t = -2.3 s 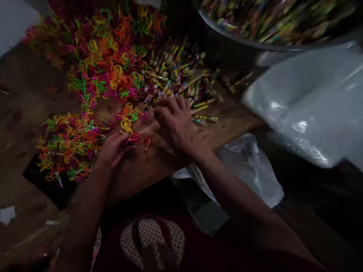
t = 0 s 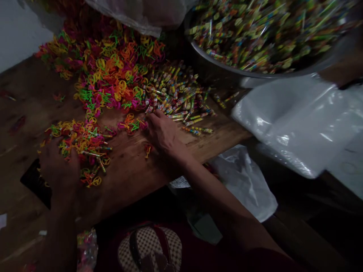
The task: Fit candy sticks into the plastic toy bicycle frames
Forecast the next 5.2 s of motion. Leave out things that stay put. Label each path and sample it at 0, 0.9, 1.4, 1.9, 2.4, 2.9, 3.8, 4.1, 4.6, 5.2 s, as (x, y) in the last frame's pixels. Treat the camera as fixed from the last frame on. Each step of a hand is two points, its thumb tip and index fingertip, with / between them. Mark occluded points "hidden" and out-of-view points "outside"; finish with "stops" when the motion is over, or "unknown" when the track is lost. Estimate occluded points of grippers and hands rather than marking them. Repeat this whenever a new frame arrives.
green toy bicycle with pink and red wheels: (137, 125) (148, 125) (133, 135) (130, 138) (141, 144) (146, 146) (149, 155) stops
wrapped candy stick: hidden hidden hidden hidden (154, 143) (155, 144) (158, 151) (160, 152) (161, 154) (157, 152)
left hand: (82, 149)/(81, 143) (133, 133)/(132, 132) (137, 140)/(134, 139) (129, 140)/(127, 141) (140, 144)/(141, 144) (142, 147)/(144, 146) (146, 154)/(148, 153) (149, 156)/(149, 155) (150, 156)/(151, 155) (148, 153)/(146, 154)
right hand: (146, 123)/(145, 122) (153, 136)/(153, 128) (151, 126)/(142, 122) (142, 113)/(143, 112) (150, 146)/(149, 142) (155, 145)/(151, 144) (155, 154)/(151, 152) (155, 159)/(153, 154) (160, 155)/(155, 153) (156, 160)/(151, 146)

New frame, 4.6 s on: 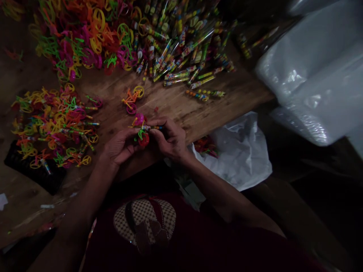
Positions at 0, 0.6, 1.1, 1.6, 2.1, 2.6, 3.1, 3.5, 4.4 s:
green toy bicycle with pink and red wheels: (141, 132) (138, 131) (132, 135) (124, 138) hidden hidden hidden hidden hidden
wrapped candy stick: (153, 128) (148, 126) (139, 133) (133, 144) hidden hidden hidden hidden hidden
orange toy bicycle with yellow and pink wheels: (132, 98) (132, 98) (132, 98) (132, 98) (132, 98) (128, 106) (135, 110) (132, 110) (132, 111)
left hand: (141, 131)/(141, 130) (137, 128)/(136, 129) (131, 132)/(132, 137) (123, 133)/(124, 140) (58, 116)/(55, 109) (132, 106)/(128, 109) (137, 107)/(132, 112) (130, 108)/(127, 108) (131, 112)/(130, 115)
right hand: (151, 130)/(146, 127) (147, 136)/(141, 119) (133, 129)/(129, 124) (130, 134)/(124, 129) (133, 97)/(127, 95) (143, 113)/(126, 101) (174, 79)/(165, 71) (163, 75)/(160, 72) (141, 117)/(136, 113)

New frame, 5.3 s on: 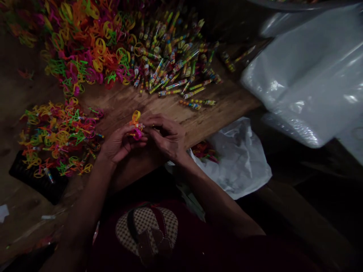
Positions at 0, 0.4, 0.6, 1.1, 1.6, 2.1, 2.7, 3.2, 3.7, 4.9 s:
orange toy bicycle with yellow and pink wheels: (136, 125) (138, 125) (138, 127) (140, 131) (123, 122) (72, 119) hidden hidden hidden hidden
wrapped candy stick: (148, 127) (150, 126) (149, 126) (150, 131) (137, 122) (91, 119) hidden hidden hidden hidden
small orange and red toy bicycle piece: (139, 130) (139, 130) (139, 130) (139, 130) (139, 130) (139, 130) (169, 130) hidden hidden hidden
left hand: (135, 128)/(138, 128) (138, 127)/(138, 128) (138, 129)/(139, 130) (141, 132)/(140, 134) (124, 122)/(122, 124) (83, 120)/(85, 118) (172, 135)/(173, 130) (190, 135)/(194, 137) (112, 83)/(107, 72) (136, 123)/(134, 121)
right hand: (146, 129)/(141, 128) (147, 127)/(144, 125) (147, 128)/(144, 129) (146, 132)/(144, 133) (161, 124)/(156, 120) (152, 123)/(143, 120) (186, 102)/(184, 98) (191, 102)/(185, 100) (155, 115)/(158, 107) (153, 115)/(150, 112)

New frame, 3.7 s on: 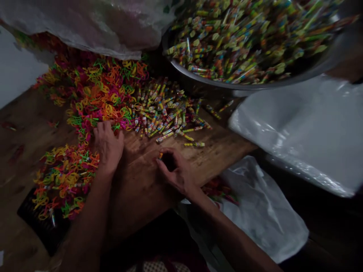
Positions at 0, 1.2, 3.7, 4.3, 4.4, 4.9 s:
green toy bicycle with pink and red wheels: hidden (135, 161) (141, 172) (141, 180) (141, 180) (145, 189)
wrapped candy stick: hidden (152, 162) hidden (150, 179) (149, 182) (152, 188)
left hand: (120, 132)/(116, 124) (139, 168)/(138, 164) (144, 174)/(141, 173) (145, 183)/(145, 182) (144, 184)/(144, 183) (149, 191)/(147, 196)
right hand: (156, 159)/(159, 153) (154, 162)/(152, 157) unknown

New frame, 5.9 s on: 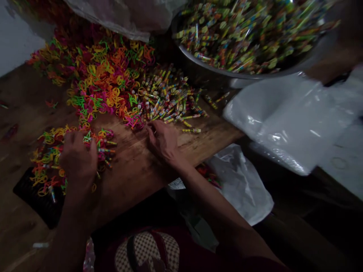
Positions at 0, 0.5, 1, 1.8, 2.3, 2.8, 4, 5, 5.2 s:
pink toy bicycle with a yellow wheel: (133, 122) (133, 122) (135, 131) (141, 139) (143, 148) (146, 150) (60, 150) hidden hidden
wrapped candy stick: hidden hidden (168, 123) (149, 135) (154, 145) (154, 149) hidden hidden hidden
green toy bicycle with yellow and pink wheels: hidden hidden (142, 128) (142, 128) (142, 128) (142, 128) (140, 129) (142, 137) (140, 141)
yellow wrapped candy stick: (192, 131) (192, 131) (192, 131) (192, 131) (192, 131) (192, 131) (192, 131) (188, 127) (170, 139)
left hand: (95, 138)/(92, 136) (129, 127)/(131, 120) (137, 133)/(134, 134) (142, 137)/(140, 139) (141, 146)/(142, 145) (147, 149)/(146, 150) (76, 149)/(72, 136) (144, 135)/(142, 137) (140, 140)/(140, 142)
right hand: (146, 126)/(144, 127) (138, 119)/(138, 123) (162, 123)/(157, 124) (146, 139)/(141, 135) (151, 148)/(146, 144) (154, 151)/(150, 149) (150, 129)/(146, 125) (186, 130)/(184, 131) (166, 141)/(168, 137)

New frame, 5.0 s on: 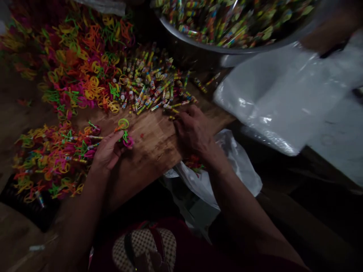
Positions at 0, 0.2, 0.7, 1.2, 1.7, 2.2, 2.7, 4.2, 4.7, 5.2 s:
green toy bicycle with yellow and pink wheels: (125, 134) (123, 138) (123, 144) (127, 146) (125, 153) (129, 156) (103, 168) hidden hidden hidden
yellow wrapped candy stick: (175, 118) (154, 134) (131, 144) (136, 145) (133, 151) (135, 156) (108, 168) hidden hidden hidden
red toy bicycle piece: hidden hidden hidden hidden hidden hidden hidden (135, 138) (147, 129) hidden
left hand: (128, 131)/(127, 134) (124, 137)/(124, 138) (123, 143)/(125, 143) (125, 145)/(130, 144) (124, 150)/(125, 150) (129, 152)/(129, 154) (103, 165)/(99, 162) unknown
right hand: (174, 121)/(172, 122) (150, 136)/(153, 131) (135, 147)/(132, 142) (140, 146)/(135, 142) (138, 154)/(132, 150) (140, 158)/(132, 157) (117, 175)/(110, 165) (134, 145)/(134, 133) (152, 132)/(148, 134) (200, 150)/(199, 152)

